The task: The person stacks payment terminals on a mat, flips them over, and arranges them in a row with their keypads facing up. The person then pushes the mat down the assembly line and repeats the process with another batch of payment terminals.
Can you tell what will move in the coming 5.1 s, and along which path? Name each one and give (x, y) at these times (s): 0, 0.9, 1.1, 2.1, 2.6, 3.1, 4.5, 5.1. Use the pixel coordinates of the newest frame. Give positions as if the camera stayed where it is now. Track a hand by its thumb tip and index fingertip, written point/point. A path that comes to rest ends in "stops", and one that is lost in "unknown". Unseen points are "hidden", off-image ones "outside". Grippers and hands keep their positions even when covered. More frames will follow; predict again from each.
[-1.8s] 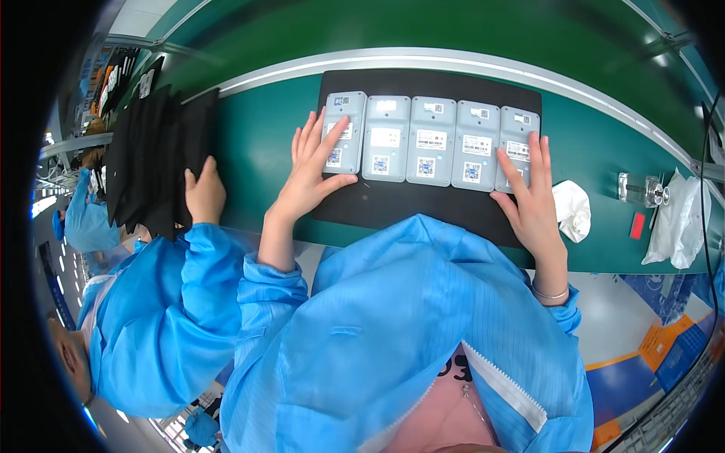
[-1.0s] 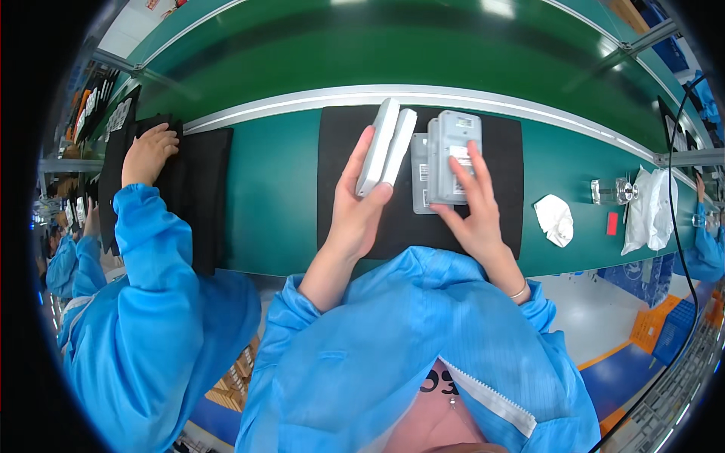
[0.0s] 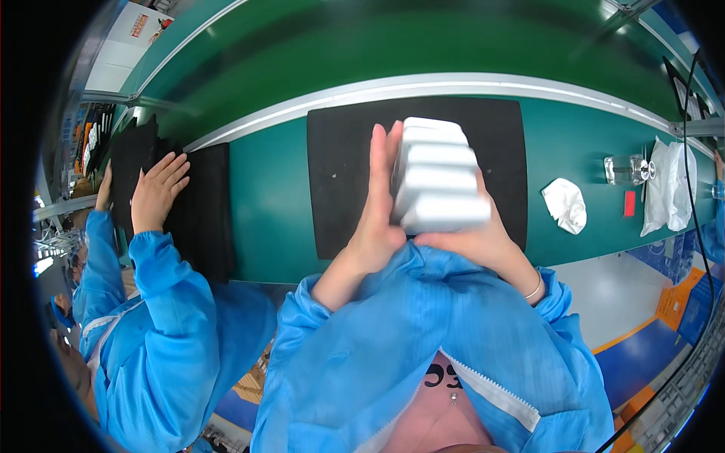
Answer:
white and grey payment terminal: (445, 211) (431, 272) (429, 278) (398, 247) (412, 242) (390, 238) (515, 167) (529, 174)
white and grey payment terminal: (439, 180) (427, 251) (421, 253) (382, 219) (397, 213) (369, 224) (465, 169) (476, 178)
white and grey payment terminal: (433, 131) (432, 174) (424, 174) (390, 170) (398, 167) (370, 171) (351, 175) (353, 176)
white and grey payment terminal: (437, 156) (426, 202) (414, 202) (384, 185) (395, 183) (370, 188) (401, 160) (393, 159)
white and grey payment terminal: (439, 169) (425, 228) (418, 227) (382, 200) (393, 196) (366, 206) (436, 162) (436, 165)
left hand: (405, 244)/(377, 132) (368, 246)/(378, 155) (367, 224)/(373, 154) (304, 199)/(334, 154) (320, 201)/(331, 144) (358, 253)/(336, 176) (375, 225)/(394, 201) (403, 219)/(415, 191)
right hand: (420, 232)/(447, 146) (414, 229)/(447, 153) (434, 231)/(446, 170) (409, 252)/(418, 156) (423, 238)/(434, 155) (387, 259)/(363, 164) (470, 210)/(511, 133) (469, 218)/(449, 154)

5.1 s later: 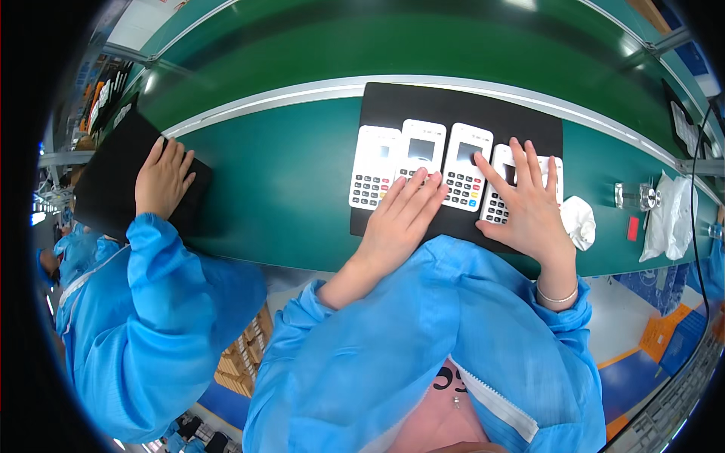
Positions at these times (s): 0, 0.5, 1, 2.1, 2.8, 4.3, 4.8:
white and grey payment terminal: (546, 190) (313, 15) stops
white and grey payment terminal: (502, 185) (288, 21) stops
white and grey payment terminal: (420, 156) (276, 8) stops
white and grey payment terminal: (466, 166) (268, 22) stops
black foam mat: (457, 168) (458, 171) (421, 156) (326, 30) (277, 29) stops
white cleaning cloth: (579, 222) (579, 222) (579, 222) (579, 222) (582, 224) (468, 31) (424, 27)
left hand: (423, 216)/(442, 188) (374, 216)/(354, 175) (391, 242)/(390, 216) (328, 51)/(325, 44) (498, 149)/(508, 133) (465, 72)/(444, 39) outside
right hand: (487, 224)/(480, 158) (571, 227)/(578, 208) (520, 224)/(521, 191) (435, 239)/(422, 217) (572, 225)/(607, 206) (484, 42)/(466, 33) (440, 34)/(440, 32)

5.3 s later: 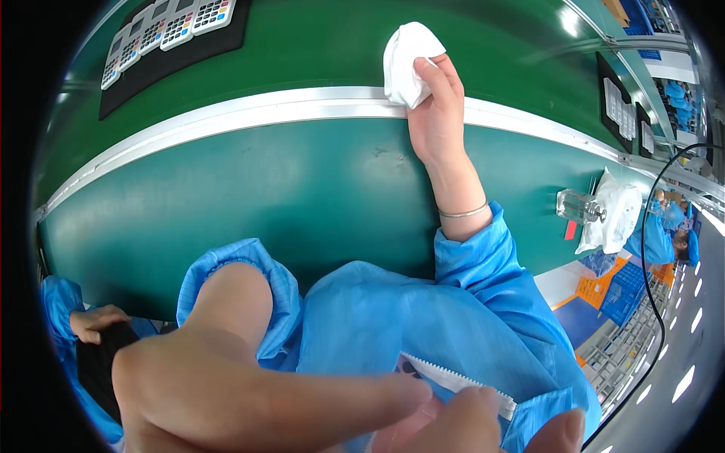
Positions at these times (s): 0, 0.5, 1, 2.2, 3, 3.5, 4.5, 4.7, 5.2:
white cleaning cloth: (410, 65) (418, 65) (424, 68) (433, 70) (471, 166) (576, 304) (581, 251) (582, 247) (577, 267)
right hand: (419, 62)/(409, 44) (412, 63)/(406, 47) (429, 65)/(420, 46) (451, 62)/(446, 46) (466, 122)/(471, 102) (536, 260)/(550, 255) (561, 218)/(568, 214) (570, 218)/(579, 213) (571, 251)/(581, 247)

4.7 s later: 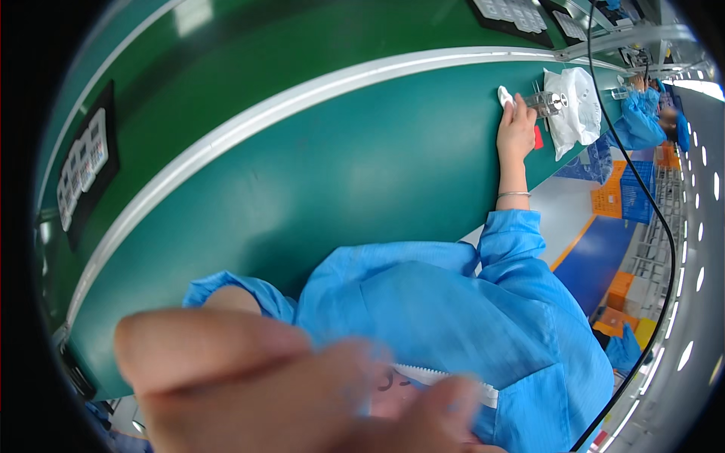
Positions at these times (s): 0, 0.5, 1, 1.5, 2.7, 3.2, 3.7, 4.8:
white cleaning cloth: (505, 97) (514, 111) stops
black foam mat: (511, 16) (511, 16) (511, 16) (511, 16) (389, 59) (315, 175) (310, 186) (324, 208)
left hand: outside (334, 416)/(361, 395) (322, 409)/(336, 384) (377, 406)/outside (318, 372)/(320, 383) (361, 400)/(347, 374) (309, 429)/(287, 393) (380, 211)/(381, 178)
right hand: (509, 106)/(517, 98) (539, 143)/(548, 135) (538, 141)/(548, 134) (454, 53)/(469, 42) (406, 120)/(423, 120) (291, 283)/(307, 278) (454, 106)/(457, 101) (430, 125)/(429, 124)

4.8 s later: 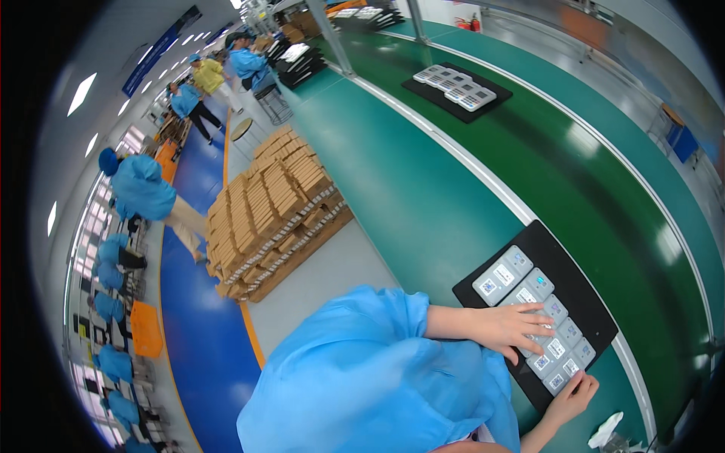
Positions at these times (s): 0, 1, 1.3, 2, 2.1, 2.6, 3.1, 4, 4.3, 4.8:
black foam mat: (536, 314) (545, 309) (542, 308) (540, 310) (538, 310) (546, 314) (560, 311) (550, 308) (546, 305) (547, 298)
left hand: (509, 364)/(539, 354) (503, 368)/(503, 376) (504, 380)/(500, 385) (515, 358)/(509, 368) (517, 363)/(511, 374) (520, 329)/(524, 352) (500, 322)/(515, 324) (489, 356)/(510, 339) (452, 289)/(453, 257) (435, 289)/(459, 265)
right hand: (579, 373)/(578, 374) (591, 370)/(592, 365) (592, 369)/(592, 365) (591, 370)/(591, 366) (591, 371)/(590, 367) (591, 369)/(590, 365) (579, 372)/(584, 367) (572, 377)/(580, 365) (577, 378)/(584, 368) (584, 382)/(587, 375)

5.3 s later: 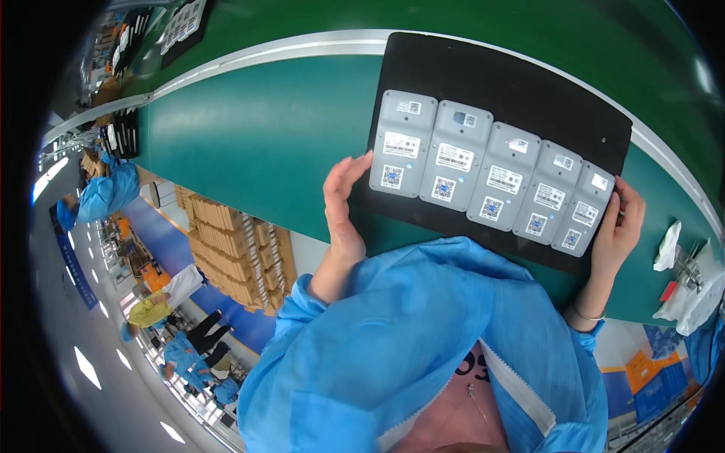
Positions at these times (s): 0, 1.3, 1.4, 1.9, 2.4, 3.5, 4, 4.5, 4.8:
white and grey payment terminal: (402, 144) (460, 138) (469, 140) (473, 135) (533, 188) (514, 192) (521, 194) (511, 191) (515, 199)
white and grey payment terminal: (455, 155) (501, 167) (504, 168) (505, 142) hidden hidden hidden hidden hidden
white and grey payment terminal: (548, 193) hidden hidden (515, 188) hidden hidden hidden hidden hidden
white and grey payment terminal: (583, 210) (559, 185) (555, 175) (546, 169) hidden hidden hidden hidden hidden
left hand: (336, 235)/(347, 155) (474, 193)/(477, 129) (491, 193)/(497, 131) (500, 190)/(504, 101) (532, 252)/(557, 188) outside outside outside outside
right hand: (617, 195)/(617, 180) (529, 220)/(552, 171) (530, 215)/(548, 168) (528, 194)/(567, 141) (549, 188)/(570, 141) (499, 214)/(547, 146) (484, 218)/(541, 145) (495, 216)/(546, 146) (503, 223)/(550, 150)

